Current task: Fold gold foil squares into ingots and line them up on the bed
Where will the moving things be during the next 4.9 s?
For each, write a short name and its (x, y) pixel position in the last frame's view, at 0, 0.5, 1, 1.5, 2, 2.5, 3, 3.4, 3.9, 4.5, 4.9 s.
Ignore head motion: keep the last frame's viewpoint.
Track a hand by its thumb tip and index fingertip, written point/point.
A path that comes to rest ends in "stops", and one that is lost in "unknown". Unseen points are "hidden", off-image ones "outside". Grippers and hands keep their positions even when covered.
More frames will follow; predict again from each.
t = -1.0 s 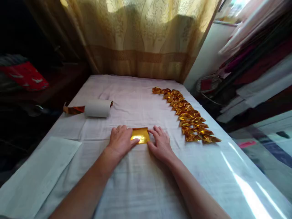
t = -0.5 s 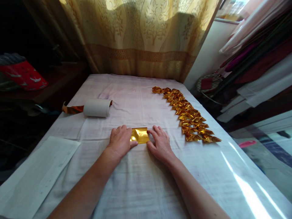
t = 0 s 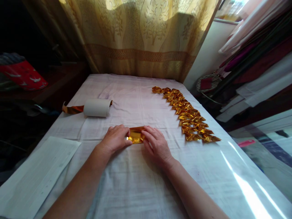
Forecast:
left hand: (130, 142)/(128, 138) (130, 142)/(128, 138) (144, 156)/(145, 143) (130, 157)/(132, 145) (133, 143)/(134, 143) (132, 140)/(131, 141) (129, 136)/(127, 140) stops
right hand: (145, 141)/(140, 132) (144, 156)/(142, 140) (144, 156)/(144, 140) (145, 154)/(144, 140) (146, 141)/(144, 140) (148, 138)/(146, 139) (149, 135)/(149, 138) (148, 134)/(149, 138) (148, 134)/(150, 137) (148, 133)/(150, 135) (145, 134)/(148, 135)

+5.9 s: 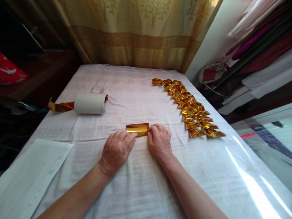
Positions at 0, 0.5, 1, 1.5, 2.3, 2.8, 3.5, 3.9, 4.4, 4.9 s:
gold foil sheet with white back: (137, 129) (137, 129) (137, 130) (138, 130) (137, 129) (138, 129) (138, 133) stops
left hand: (134, 139)/(136, 134) (141, 147)/(140, 136) (132, 147)/(133, 136) (130, 149)/(131, 137) (131, 147)/(130, 135) (136, 147)/(138, 136) (130, 140)/(130, 133) (129, 139)/(129, 136) (129, 138)/(129, 136) (139, 148)/(139, 134)
right hand: (151, 132)/(148, 131) (151, 132)/(148, 132) (150, 132)/(148, 131) (150, 132)/(148, 131) (141, 147)/(140, 133) (147, 146)/(146, 133) (152, 143)/(148, 136) (152, 141)/(149, 134) (152, 142)/(149, 135) (148, 144)/(142, 140)

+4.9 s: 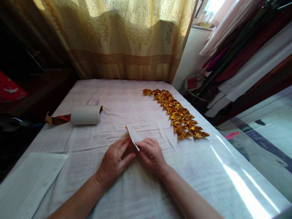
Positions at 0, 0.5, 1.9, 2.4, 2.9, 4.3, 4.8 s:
left hand: (132, 153)/(132, 140) (126, 147)/(130, 143) (128, 150)/(126, 150) (125, 146)/(124, 141) (125, 145)/(124, 141) (134, 148)/(125, 144) (123, 148)/(120, 145)
right hand: (141, 148)/(135, 145) (139, 151)/(130, 145) (144, 147)/(141, 146) (144, 144)/(144, 146) (143, 144)/(144, 146) (144, 143)/(142, 144) (144, 144)/(142, 144)

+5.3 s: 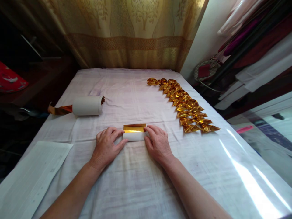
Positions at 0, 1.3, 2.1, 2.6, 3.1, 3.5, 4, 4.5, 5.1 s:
gold foil sheet with white back: (135, 133) (134, 135) (137, 143) (139, 144) (139, 142) (137, 142) (136, 140) (135, 142) (134, 137)
left hand: (125, 139)/(124, 133) (123, 135)/(119, 123) (126, 137)/(128, 134) (136, 153)/(139, 141) (136, 152)/(138, 142) (136, 156)/(135, 138) (135, 148)/(136, 139) (136, 152)/(134, 142) (126, 140)/(131, 134)
right hand: (147, 137)/(144, 129) (146, 138)/(143, 133) (148, 135)/(146, 128) (148, 139)/(146, 131) (147, 136)/(143, 135) (145, 150)/(141, 138) (139, 153)/(140, 138) (143, 146)/(137, 141) (142, 136)/(141, 137)

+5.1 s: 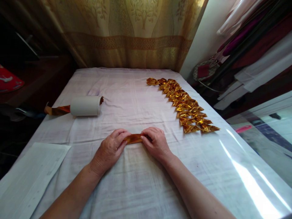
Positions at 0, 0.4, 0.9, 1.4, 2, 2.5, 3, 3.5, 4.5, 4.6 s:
left hand: (125, 140)/(130, 135) (133, 149)/(136, 140) (138, 157)/(139, 143) (139, 156)/(138, 143) (140, 156)/(138, 143) (139, 156)/(137, 143) (138, 156)/(137, 143) (124, 156)/(125, 147) (129, 158)/(131, 145) (132, 158)/(133, 144)
right hand: (142, 136)/(141, 137) (141, 134)/(140, 136) (140, 134)/(140, 136) (141, 134)/(141, 136) (141, 134)/(142, 136) (144, 137)/(141, 135) (144, 137)/(141, 136) (144, 137)/(140, 135) (139, 153)/(139, 136) (139, 153)/(139, 136)

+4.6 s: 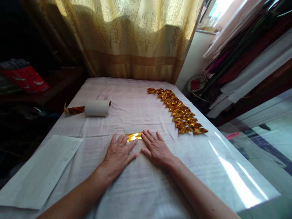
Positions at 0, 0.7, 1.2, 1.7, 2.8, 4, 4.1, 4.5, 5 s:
gold foil sheet with white back: (134, 134) (132, 134) (135, 134) (136, 140) (134, 133) stops
left hand: (135, 152)/(135, 140) (127, 153)/(130, 141) (126, 151)/(130, 142) (131, 151)/(131, 149) (130, 144)/(129, 144) (125, 147)/(131, 142) stops
right hand: (141, 148)/(140, 134) (136, 146)/(137, 133) (142, 148)/(143, 136) (142, 146)/(137, 144) (135, 143)/(134, 144) (136, 138)/(137, 143) (136, 138)/(137, 142) (135, 138)/(137, 142) (134, 138)/(134, 140)

